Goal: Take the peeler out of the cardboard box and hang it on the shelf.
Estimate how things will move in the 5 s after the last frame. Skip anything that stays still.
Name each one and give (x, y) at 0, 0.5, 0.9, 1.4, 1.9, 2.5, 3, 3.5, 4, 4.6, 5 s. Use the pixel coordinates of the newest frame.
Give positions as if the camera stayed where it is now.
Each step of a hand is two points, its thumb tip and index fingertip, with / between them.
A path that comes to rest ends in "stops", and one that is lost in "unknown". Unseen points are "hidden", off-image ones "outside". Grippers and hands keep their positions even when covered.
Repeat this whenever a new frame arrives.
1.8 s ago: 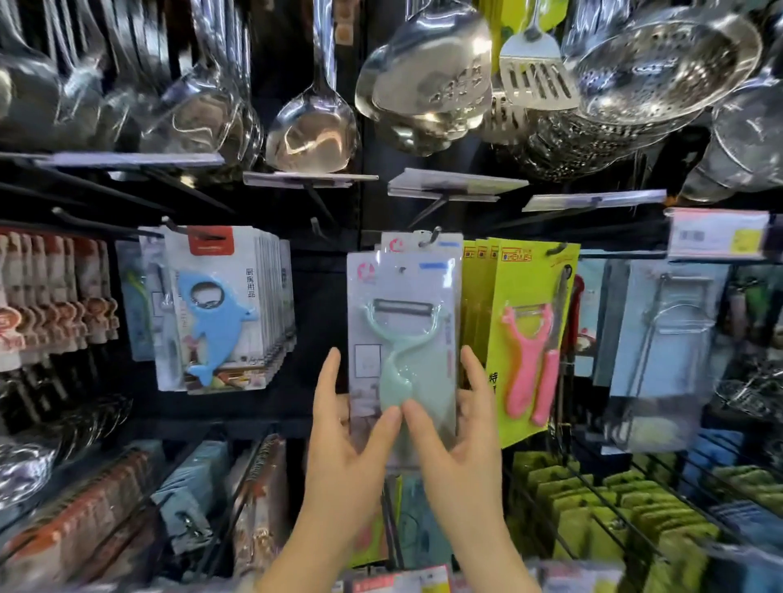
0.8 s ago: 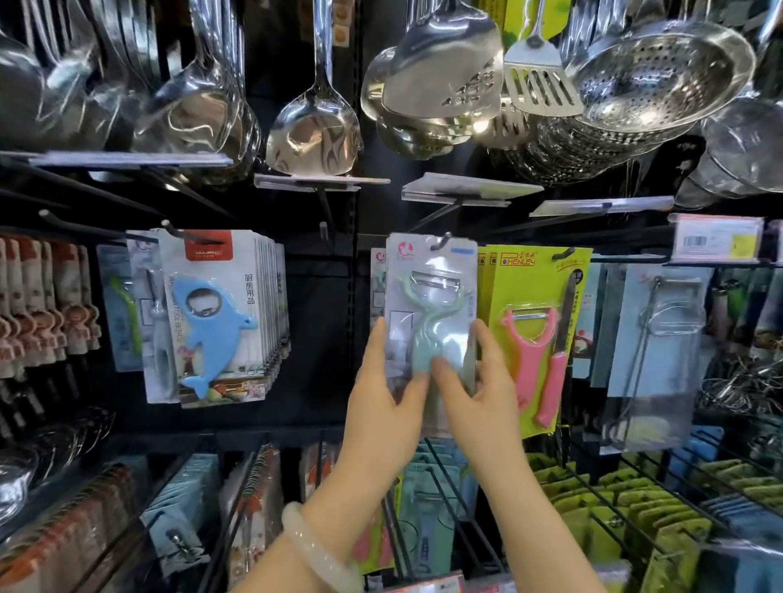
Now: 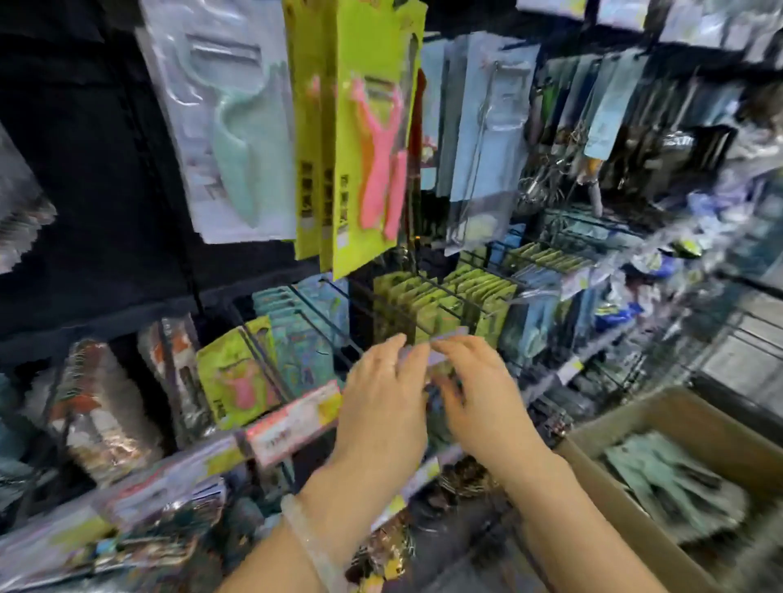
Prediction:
mint peeler in white pack: hidden hidden hidden (660, 488) (615, 501) (684, 462) (639, 429) (598, 452) (602, 455) (659, 448) (678, 470)
mint peeler in white pack: hidden hidden hidden hidden hidden hidden (648, 495) (601, 520) (598, 523) (673, 459) (686, 454)
left hand: (409, 413)/(416, 357) (541, 538)/(541, 493) (625, 514)/(612, 481) (664, 510)/(640, 487) (630, 525)/(598, 499) (671, 474)/(635, 453) (646, 463)/(611, 451) (607, 486)/(575, 473) (610, 489)/(577, 474) (660, 484)/(628, 466) (679, 503)/(634, 481)
right hand: (439, 374)/(427, 343) (561, 541)/(562, 515) (641, 520)/(636, 499) (678, 520)/(667, 509) (625, 532)/(614, 516) (713, 507)/(702, 508) (668, 486)/(660, 489) (622, 537)/(620, 517) (609, 534)/(604, 536) (686, 465)/(679, 462) (697, 479)/(689, 449)

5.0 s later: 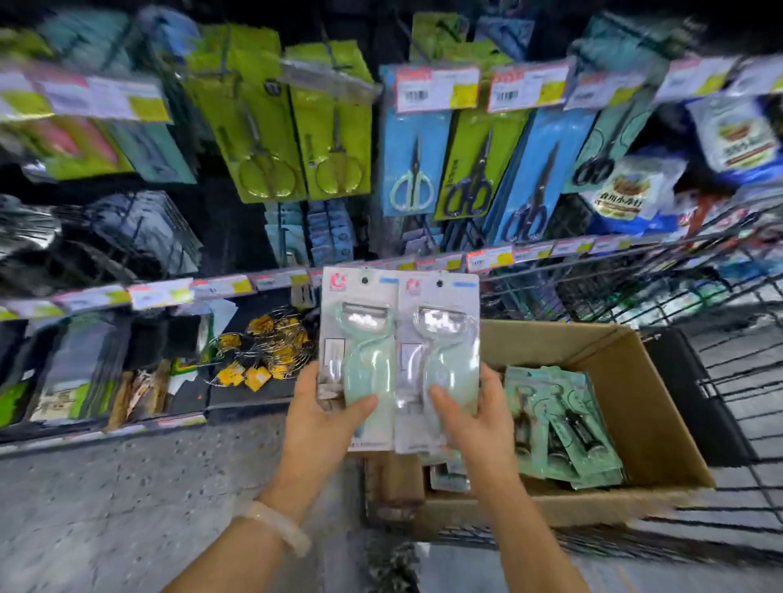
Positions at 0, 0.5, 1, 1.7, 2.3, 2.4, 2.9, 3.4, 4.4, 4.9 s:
mint peeler in white pack: (357, 358) outside outside outside outside outside outside outside outside outside
mint peeler in white pack: (437, 362) outside outside hidden hidden hidden hidden hidden hidden hidden
left hand: (374, 399)/(345, 358) outside unknown
right hand: (432, 392)/(454, 361) outside/(49, 321) outside unknown

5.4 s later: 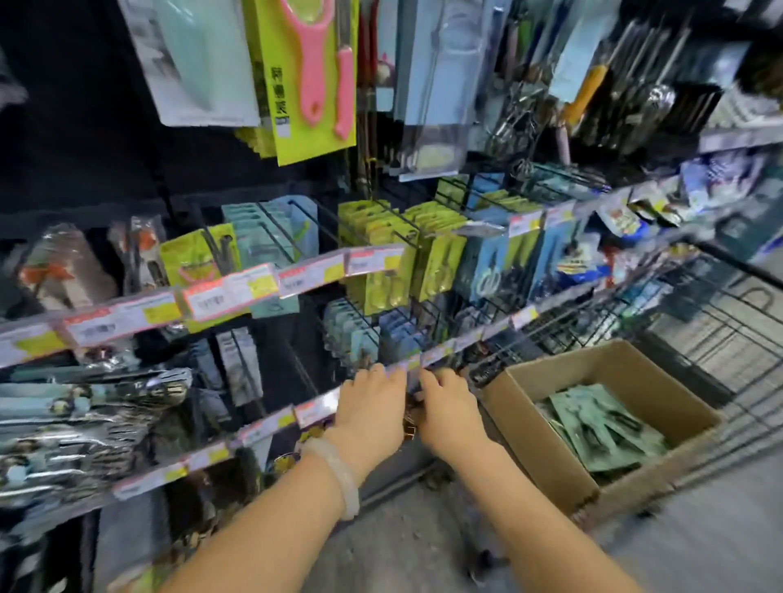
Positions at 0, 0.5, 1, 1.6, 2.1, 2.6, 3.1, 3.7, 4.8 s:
pale peeler in lilac pack: hidden hidden (573, 420) (530, 444) (524, 446) (580, 418) (569, 368) (521, 397) (541, 379)
lime peeler in blue pack: hidden hidden (556, 424) (556, 424) (556, 424) (556, 424) (556, 424) (543, 453) (568, 364)
left hand: (393, 410)/(397, 367) (486, 442)/(484, 407) (556, 433)/(542, 414) (538, 445)/(519, 438) (548, 432)/(528, 412) (554, 438)/(532, 420) (575, 391)/(565, 386) (534, 419)/(518, 416) (553, 406)/(531, 396)
right hand: (421, 403)/(417, 368) (507, 437)/(507, 414) (578, 420)/(572, 402) (552, 462)/(546, 455) (536, 458)/(540, 459) (600, 439)/(603, 444) (586, 395)/(586, 396) (543, 465)/(552, 468) (580, 384)/(579, 363)

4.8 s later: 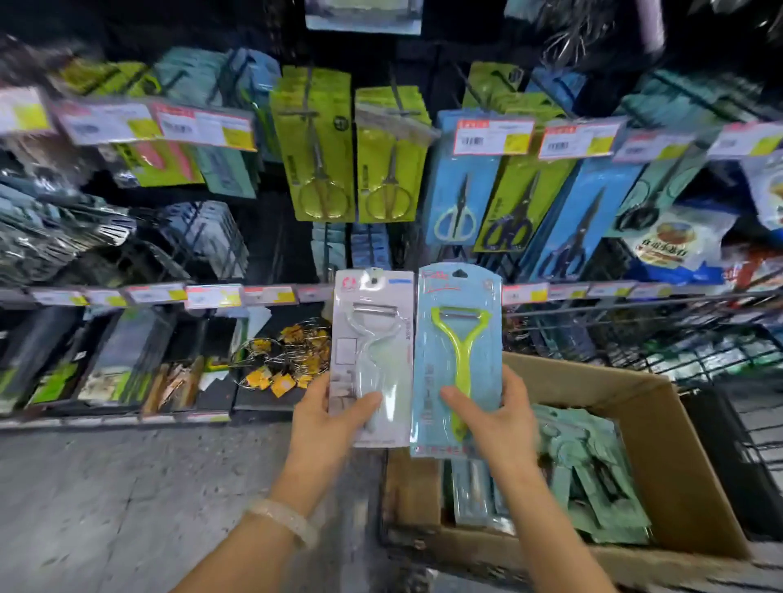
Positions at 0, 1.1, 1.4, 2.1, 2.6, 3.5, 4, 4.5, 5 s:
pale peeler in lilac pack: (372, 358) outside outside outside outside outside stops
lime peeler in blue pack: (458, 361) (4, 28) outside outside outside outside outside outside outside
left hand: (378, 398)/(362, 374) outside outside outside outside outside outside outside outside
right hand: (443, 390)/(474, 366) outside/(65, 24) outside outside outside outside outside outside outside

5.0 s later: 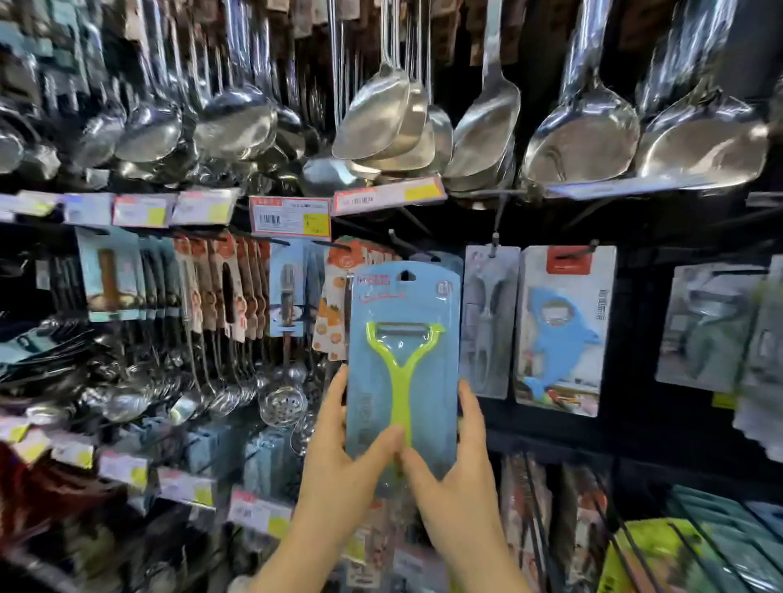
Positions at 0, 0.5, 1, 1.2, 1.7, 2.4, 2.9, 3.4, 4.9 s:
lime peeler in blue pack: (403, 370) (382, 313) (394, 321) (401, 316) (427, 315) hidden hidden hidden hidden
left hand: (413, 427)/(353, 360) (383, 362)/(338, 302) (390, 361)/(359, 312) (397, 368)/(379, 322) (447, 503)/(450, 430) unknown
right hand: (394, 433)/(458, 369) (379, 369)/(437, 314) (388, 370)/(437, 323) (393, 380)/(440, 326) (474, 532)/(469, 442) unknown

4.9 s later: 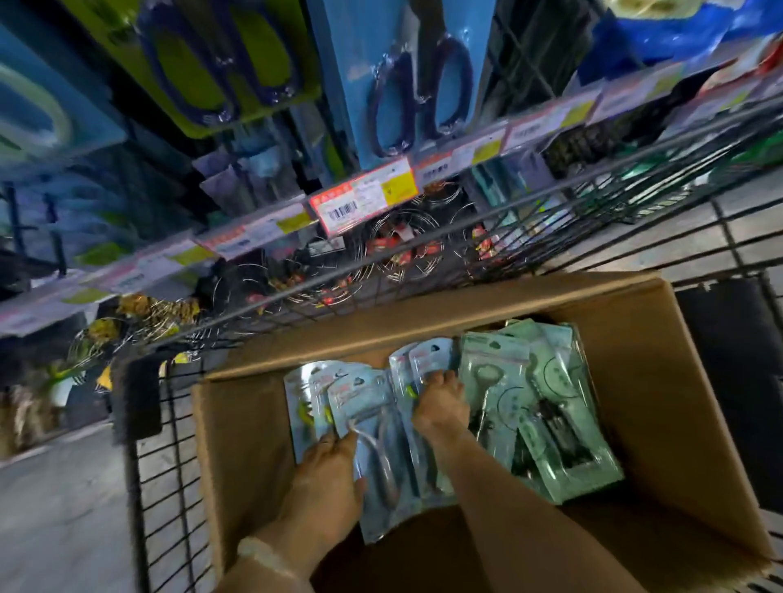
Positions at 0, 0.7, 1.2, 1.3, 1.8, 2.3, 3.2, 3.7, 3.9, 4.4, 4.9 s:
lime peeler in blue pack: (438, 403) (405, 426) (407, 458) (406, 459) (378, 469) (346, 472) (323, 514) hidden hidden hidden hidden
lime peeler in blue pack: (407, 416) (407, 416) (407, 416) (407, 416) (407, 416) (414, 433) (417, 466) outside hidden hidden hidden
left hand: (366, 464)/(356, 413) (359, 465)/(347, 416) (368, 470)/(354, 432) (373, 476)/(356, 439) (395, 494)/(344, 448) (378, 496)/(321, 467) (360, 555)/(297, 503) unknown
right hand: (423, 401)/(436, 366) (378, 421)/(395, 383) (369, 434)/(428, 401) (363, 437)/(420, 405) (389, 450)/(391, 424) (392, 437)/(412, 411) (401, 480)/(427, 446) outside unknown

